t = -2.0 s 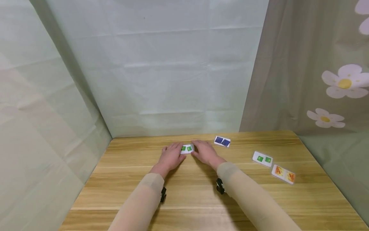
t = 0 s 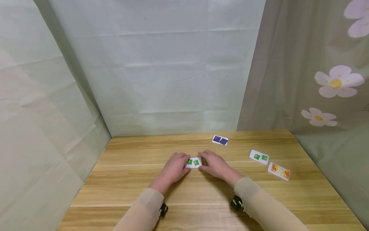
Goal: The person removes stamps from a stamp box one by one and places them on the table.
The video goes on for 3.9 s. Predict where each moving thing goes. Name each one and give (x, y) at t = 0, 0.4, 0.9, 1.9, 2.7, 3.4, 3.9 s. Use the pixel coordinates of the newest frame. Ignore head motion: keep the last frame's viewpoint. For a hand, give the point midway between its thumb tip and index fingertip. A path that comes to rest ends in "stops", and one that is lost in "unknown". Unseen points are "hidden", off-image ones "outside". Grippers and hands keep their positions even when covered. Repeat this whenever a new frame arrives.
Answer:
white stamp box: hidden (195, 168) (198, 173) (198, 176) stops
clear plastic lid: hidden (195, 167) (198, 173) (198, 176) (198, 175) (191, 169) (183, 163)
green stamp: hidden (198, 168) (201, 173) (201, 176) stops
green stamp: hidden (191, 166) (194, 172) (194, 175) stops

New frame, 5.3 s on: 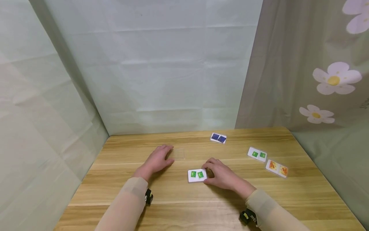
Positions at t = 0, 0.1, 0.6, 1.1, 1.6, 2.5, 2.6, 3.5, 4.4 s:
left hand: (167, 153) (167, 154) (168, 153) (173, 157) (181, 165) (185, 173) stops

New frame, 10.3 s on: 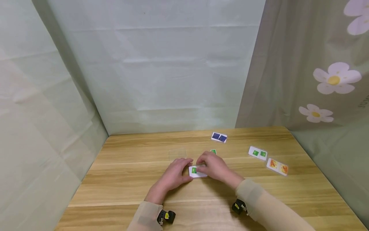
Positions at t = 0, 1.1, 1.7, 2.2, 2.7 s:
green stamp: (194, 171) (196, 169) (196, 170) (196, 169) (201, 166)

